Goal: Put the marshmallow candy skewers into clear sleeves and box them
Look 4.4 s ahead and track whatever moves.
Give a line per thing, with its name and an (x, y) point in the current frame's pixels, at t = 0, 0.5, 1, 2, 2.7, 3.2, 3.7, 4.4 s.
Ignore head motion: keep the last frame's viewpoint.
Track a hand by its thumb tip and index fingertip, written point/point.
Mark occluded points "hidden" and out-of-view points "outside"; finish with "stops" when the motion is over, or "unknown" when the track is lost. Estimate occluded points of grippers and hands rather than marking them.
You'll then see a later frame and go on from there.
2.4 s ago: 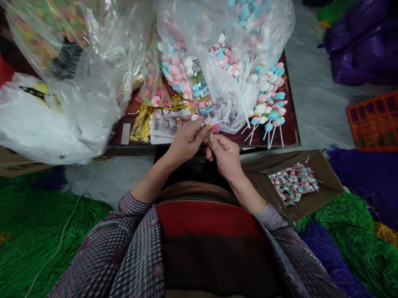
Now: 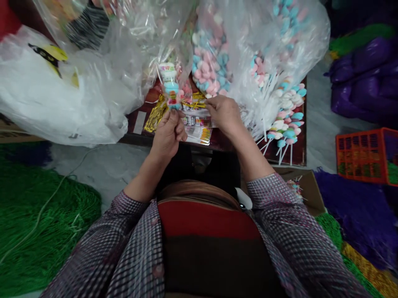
marshmallow skewer in clear sleeve: (170, 89) (169, 93) (175, 93) (175, 94) (180, 95) (209, 97) (212, 100) (226, 106)
gold twist tie: hidden hidden hidden hidden (209, 97) (203, 116) (199, 116) (215, 129)
right hand: (205, 102)/(203, 106) (211, 103)/(208, 102) (213, 99)/(209, 106) (208, 101)/(205, 105) (210, 93)/(212, 104) (202, 118)/(201, 120) (206, 120)/(206, 126) (215, 125)/(211, 129)

